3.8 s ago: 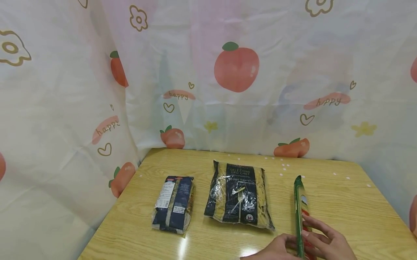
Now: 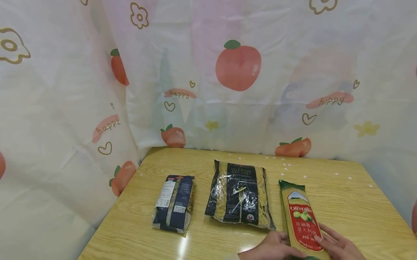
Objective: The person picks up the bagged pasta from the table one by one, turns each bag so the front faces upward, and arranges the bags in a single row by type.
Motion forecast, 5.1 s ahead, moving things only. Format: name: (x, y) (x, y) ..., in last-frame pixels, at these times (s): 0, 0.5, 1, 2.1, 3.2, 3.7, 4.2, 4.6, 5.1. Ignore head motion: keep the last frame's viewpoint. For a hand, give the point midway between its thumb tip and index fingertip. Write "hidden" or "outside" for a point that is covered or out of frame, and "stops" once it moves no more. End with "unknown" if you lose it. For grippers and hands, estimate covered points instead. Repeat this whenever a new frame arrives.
green and red Olivoila spaghetti pack: (302, 222) (303, 218) (304, 214) (304, 208) (303, 208) stops
left hand: (311, 247) (310, 239) (310, 233) (311, 224) (315, 224) (316, 223) (314, 219) (296, 213) (271, 199)
right hand: (323, 229) (324, 221) (325, 215) (323, 208) (320, 210) (320, 210) (323, 204) (316, 197) (290, 187)

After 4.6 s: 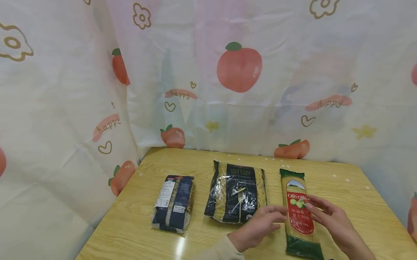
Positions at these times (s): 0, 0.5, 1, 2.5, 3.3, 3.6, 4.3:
left hand: (295, 214) (271, 199) (236, 188) (170, 191) (172, 194) (171, 196) (169, 198)
right hand: (314, 198) (289, 188) (260, 181) (204, 196) (195, 201) (197, 200) (199, 199)

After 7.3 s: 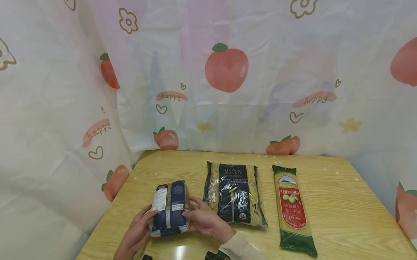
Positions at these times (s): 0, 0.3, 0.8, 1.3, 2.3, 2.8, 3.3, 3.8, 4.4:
small blue Agnesi pasta bag: (169, 208) (170, 208) (170, 208) (172, 207) (177, 204) (179, 203) (177, 203) (175, 204) (172, 205)
left hand: (164, 204) (164, 204) (165, 204) (166, 203) (174, 205) (177, 205) (176, 207) (175, 208) (170, 203)
right hand: (194, 205) (194, 205) (195, 205) (196, 204) (198, 198) (197, 196) (191, 198) (185, 199) (178, 201)

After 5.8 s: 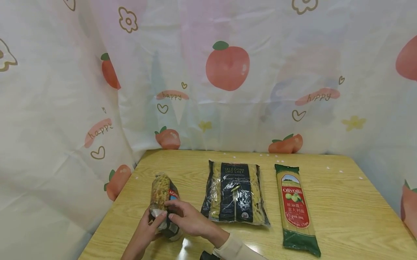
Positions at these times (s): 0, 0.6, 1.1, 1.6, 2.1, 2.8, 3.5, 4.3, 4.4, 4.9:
small blue Agnesi pasta bag: (165, 206) (163, 207) (162, 207) (162, 207) (161, 208) (161, 209) (163, 209) (166, 204) (167, 203) (170, 198)
left hand: (169, 204) (164, 209) (160, 211) (161, 212) (161, 214) (162, 214) (160, 213) (162, 209) (164, 208) (166, 203)
right hand: (174, 208) (182, 205) (185, 206) (185, 209) (186, 208) (186, 207) (188, 206) (190, 204) (191, 203) (191, 199)

